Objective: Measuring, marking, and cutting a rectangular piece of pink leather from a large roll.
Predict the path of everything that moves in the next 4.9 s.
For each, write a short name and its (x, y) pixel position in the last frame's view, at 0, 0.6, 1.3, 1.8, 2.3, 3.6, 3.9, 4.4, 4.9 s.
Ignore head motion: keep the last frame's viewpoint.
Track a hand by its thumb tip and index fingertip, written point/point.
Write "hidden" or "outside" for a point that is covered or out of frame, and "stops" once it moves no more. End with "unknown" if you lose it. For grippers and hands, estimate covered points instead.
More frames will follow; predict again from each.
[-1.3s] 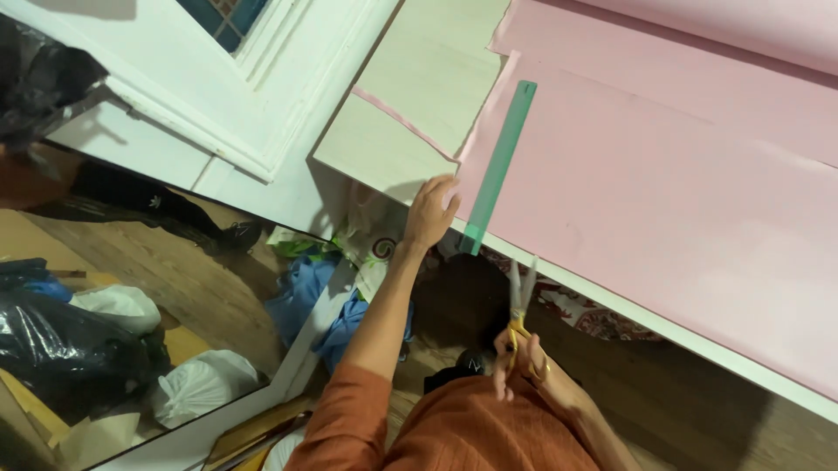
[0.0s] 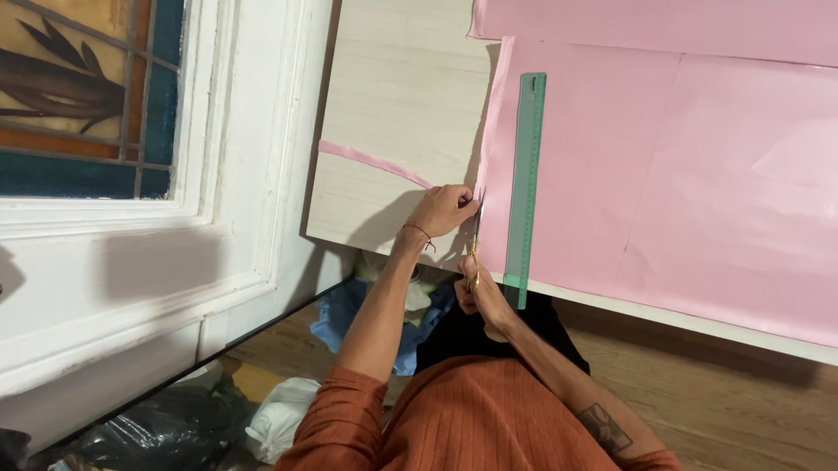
gold-handled scissors: (475, 241) (477, 240) (480, 226) (486, 212) (486, 208) (494, 184) (499, 174) (498, 171) (501, 160)
rectangular pink leather piece: (661, 183) (669, 187) (668, 189) (673, 191) (674, 195) (675, 202) stops
thin pink leather strip: (429, 186) (431, 186) (428, 189) (427, 189) (423, 192) (418, 200) stops
left hand: (477, 201)/(462, 209) (477, 202)/(462, 209) (473, 207)/(465, 211) (471, 209)/(463, 211) (468, 213)/(459, 216) (460, 223)/(451, 221) stops
right hand: (470, 255)/(463, 277) (467, 263)/(463, 276) (474, 246)/(465, 265) (485, 226)/(470, 251) (481, 225)/(473, 246) (486, 195)/(483, 217) (500, 181)/(487, 211) (493, 178)/(490, 206) (496, 168)/(493, 196)

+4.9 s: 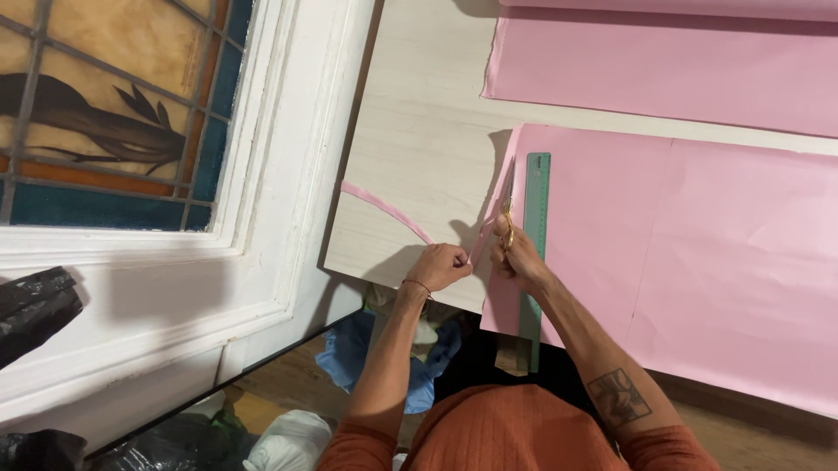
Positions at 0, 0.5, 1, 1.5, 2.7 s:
gold-handled scissors: (508, 207) (512, 197) (511, 196) (515, 188) (517, 170)
thin pink leather strip: (429, 242) (430, 243) (425, 229) (460, 235) (459, 237)
left hand: (469, 267)/(461, 267) (468, 268)/(460, 268) (505, 173)/(497, 153) (506, 167)/(514, 136) (505, 173)/(511, 137)
right hand: (504, 214)/(501, 239) (507, 201)/(505, 229) (511, 202)/(504, 229) (517, 193)/(508, 222) (515, 177)/(513, 207)

